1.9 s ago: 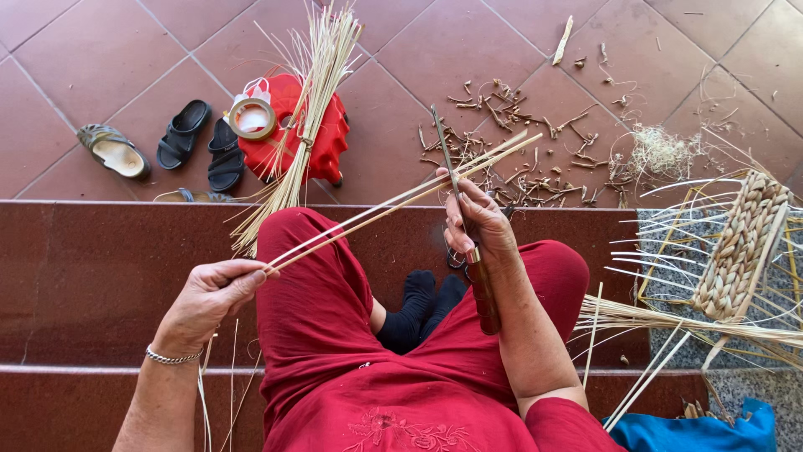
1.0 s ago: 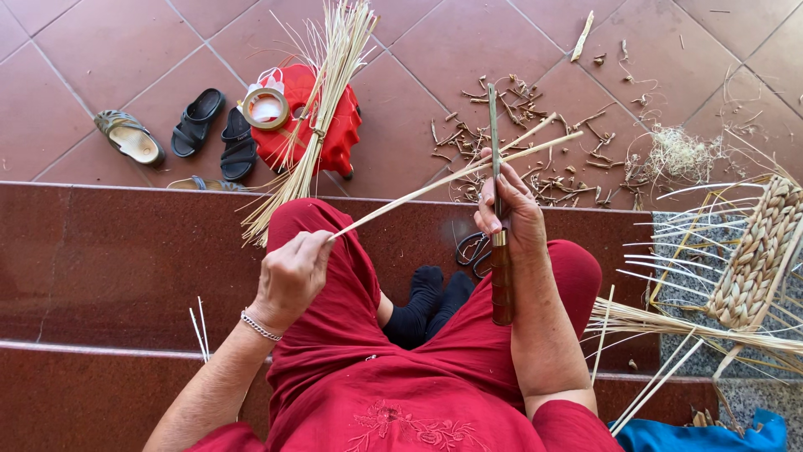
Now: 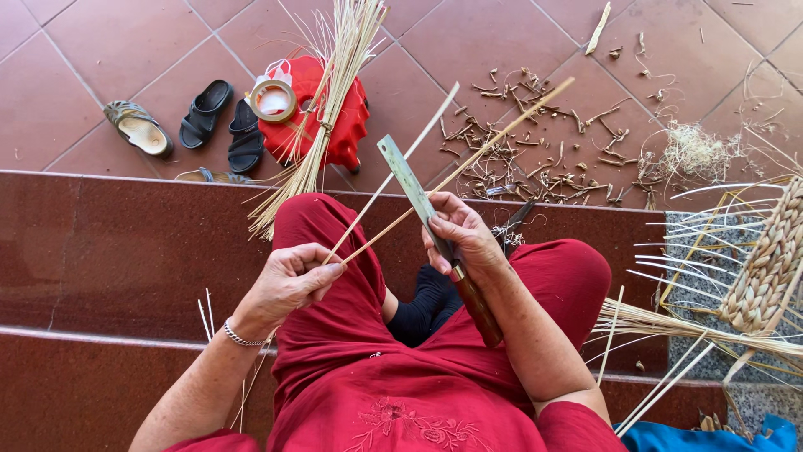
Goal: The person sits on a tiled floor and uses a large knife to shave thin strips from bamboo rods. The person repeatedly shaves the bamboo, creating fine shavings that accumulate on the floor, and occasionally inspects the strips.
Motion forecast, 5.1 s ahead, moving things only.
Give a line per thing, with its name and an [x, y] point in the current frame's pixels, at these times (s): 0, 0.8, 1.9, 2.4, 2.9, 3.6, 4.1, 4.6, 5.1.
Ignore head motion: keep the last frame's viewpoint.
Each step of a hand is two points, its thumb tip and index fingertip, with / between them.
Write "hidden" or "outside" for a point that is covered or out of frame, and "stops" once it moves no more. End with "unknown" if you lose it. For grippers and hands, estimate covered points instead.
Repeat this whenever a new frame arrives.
large knife with wooden handle: [440, 241] [484, 217] [557, 194] [591, 211] [600, 250] [651, 320] [634, 309] [614, 190] [648, 206]
pair of thin split bamboo strips: [420, 188] [375, 215] [218, 396] [210, 388] hidden hidden hidden hidden hidden
long bamboo strip: hidden hidden hidden hidden hidden [621, 339] [610, 320] [578, 223] [375, 82]
left hand: [336, 265]/[341, 267] [266, 303]/[274, 300] outside [152, 400]/[151, 389] [459, 206]/[462, 200] [479, 175]/[483, 175] [475, 168]/[478, 171] [560, 155]/[567, 154] [391, 84]/[404, 69]
right hand: [435, 218]/[426, 202] [485, 192]/[479, 175] [564, 147]/[556, 149] [618, 162]/[598, 153] [659, 196]/[645, 172] [633, 333]/[661, 320] [614, 321]/[642, 301] [574, 216]/[644, 145] [692, 181]/[640, 146]

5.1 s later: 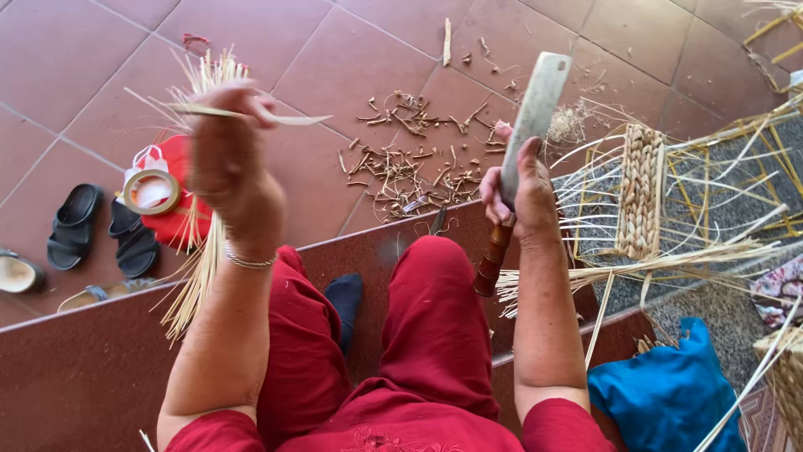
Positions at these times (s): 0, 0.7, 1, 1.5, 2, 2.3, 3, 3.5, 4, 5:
large knife with wooden handle: [517, 169] [500, 171] [542, 188] [558, 196] [465, 206] [456, 217] [449, 219] stops
long bamboo strip: [238, 114] [223, 151] [258, 143] [251, 146] [282, 159] [309, 179] [334, 185] [347, 187] [352, 187] [354, 192]
left hand: [255, 113]/[264, 96] [380, 150]/[377, 152] [393, 147]/[390, 143] [399, 137]/[395, 136] [409, 171]/[404, 165] [413, 186]/[413, 181] [410, 190]/[416, 183] [409, 191]/[416, 188] [410, 194]/[416, 193] [418, 204]/[421, 203]
right hand: [537, 140]/[496, 123] [530, 154]/[479, 204] [583, 169]/[522, 200] [597, 180]/[534, 195] [493, 190]/[456, 174] [484, 198]/[434, 173] [477, 207]/[425, 180] [474, 211]/[421, 187] [476, 214]/[420, 190] [470, 214]/[430, 195]

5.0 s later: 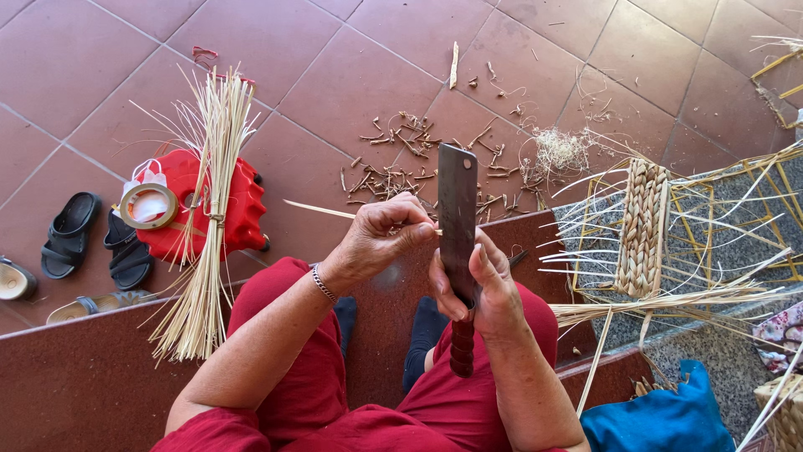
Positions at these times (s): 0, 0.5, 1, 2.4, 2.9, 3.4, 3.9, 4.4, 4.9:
large knife with wooden handle: [458, 255] [479, 252] [466, 249] [454, 251] [478, 249] [445, 255] [446, 254] [445, 180] [432, 180]
long bamboo strip: [366, 218] [360, 222] [354, 223] [381, 234] [405, 230] [424, 233] [462, 231] [429, 199] [411, 162]
thin pale bamboo strip: hidden hidden hidden hidden hidden hidden hidden [442, 210] [412, 163]
left hand: [429, 234]/[433, 232] [425, 229]/[429, 230] [428, 233]/[435, 229] [425, 235]/[426, 230] [412, 239]/[411, 240] [421, 239]/[422, 236] [413, 234]/[412, 235] [378, 169]/[403, 194] [384, 195]/[392, 192]
right hand: [484, 247]/[442, 226] [511, 245]/[437, 218] [498, 241]/[432, 224] [486, 236]/[425, 237] [508, 234]/[431, 224] [472, 236]/[417, 240] [470, 235]/[406, 224] [432, 192]/[443, 152] [419, 195]/[443, 158]

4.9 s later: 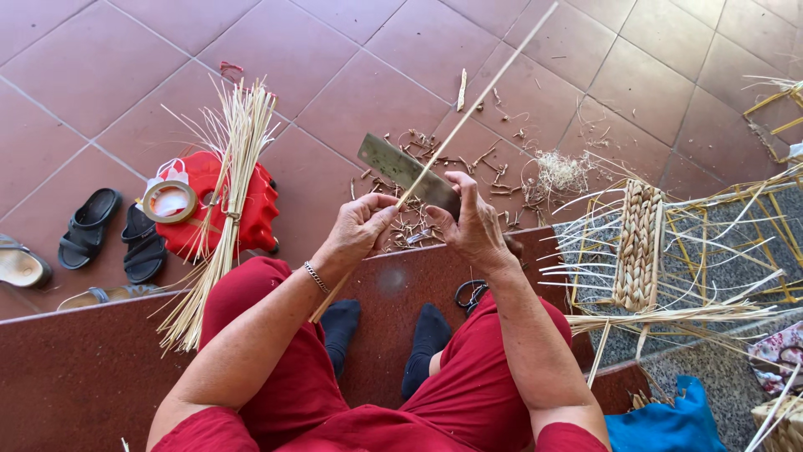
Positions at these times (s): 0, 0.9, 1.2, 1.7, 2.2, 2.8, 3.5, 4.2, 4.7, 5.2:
large knife with wooden handle: [439, 192] [493, 161] [554, 152] [652, 209] [601, 204] [565, 202] [416, 264] [411, 268] [451, 238] [418, 256]
long bamboo strip: [420, 176] [398, 231] [402, 260] [468, 212] [416, 287] [389, 271] [484, 132] [488, 138] [495, 166] [469, 182]
thin pale bamboo strip: [420, 178] [424, 233] [429, 261] [486, 212] [435, 280] [402, 309] stops
left hand: [394, 206]/[401, 204] [351, 282]/[364, 280] [337, 317]/[353, 315] [377, 274]/[377, 268] [360, 307]/[359, 305] [364, 273]/[365, 272] [369, 237]/[378, 238] [359, 256]/[369, 259] [326, 262]/[335, 269] [354, 239]/[357, 235]
right hand: [427, 207]/[450, 172] [486, 170]/[494, 155] [539, 160]/[552, 151] [692, 196]/[674, 179] [635, 183]/[632, 186] [579, 163]/[583, 161] [399, 232]/[391, 213] [396, 241]/[390, 228] [448, 206]/[447, 197] [409, 225]/[411, 212]

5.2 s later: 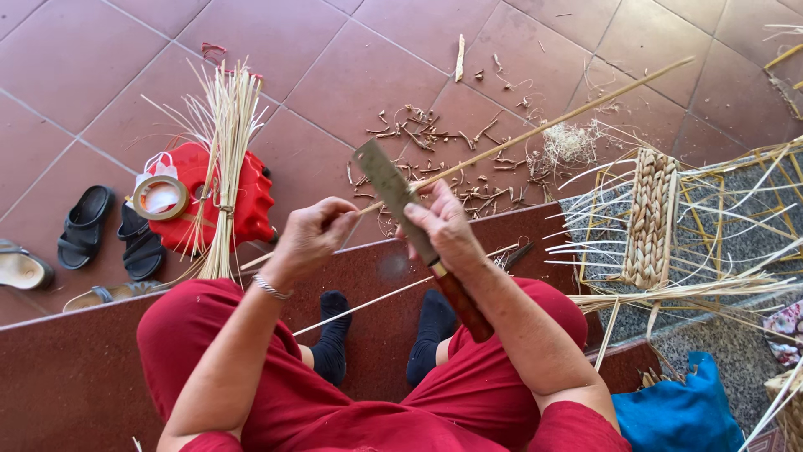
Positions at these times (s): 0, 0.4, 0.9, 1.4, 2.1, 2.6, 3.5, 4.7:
large knife with wooden handle: [420, 239] [456, 225] [496, 207] [451, 231] [538, 201] [480, 216] [436, 239] [453, 224]
long bamboo strip: [474, 159] [438, 180] [421, 187] [421, 191] [370, 198] [403, 141] [482, 130] [513, 142]
left hand: [354, 221]/[357, 217] [357, 223]/[355, 224] [325, 226]/[324, 227] [331, 222]/[331, 222] [285, 221]/[287, 218] [316, 202]/[324, 195] [361, 225]/[365, 227] [336, 233]/[338, 235]
right hand: [410, 207]/[412, 193] [449, 186]/[450, 175] [503, 167]/[506, 159] [442, 194]/[440, 187] [550, 160]/[551, 154] [481, 179]/[477, 157] [422, 205]/[411, 187] [447, 188]/[446, 183]

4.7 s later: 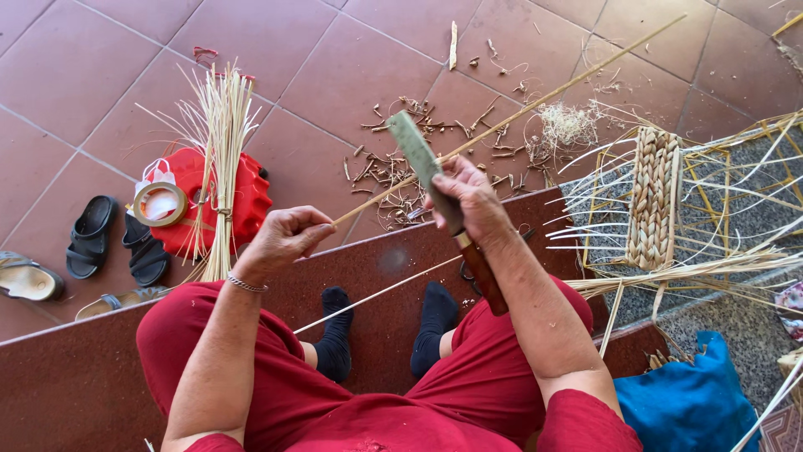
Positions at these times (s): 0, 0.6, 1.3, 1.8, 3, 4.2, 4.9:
large knife with wooden handle: [447, 211] [418, 234] [461, 207] [449, 212] [456, 208] [445, 227] [432, 261]
long bamboo strip: [502, 123] [435, 169] [431, 165] [413, 182] [330, 217] [263, 236] [215, 252]
left hand: [330, 229]/[332, 230] [358, 219]/[357, 217] [333, 222]/[334, 221] [323, 225]/[322, 223] [322, 225]/[319, 223] [323, 212]/[326, 200] [361, 205]/[355, 202]
right hand: [438, 175]/[437, 170] [403, 200]/[401, 190] [453, 167]/[453, 159] [438, 179]/[434, 179] [456, 170]/[450, 170] [433, 183]/[425, 152] [430, 207]/[397, 207]

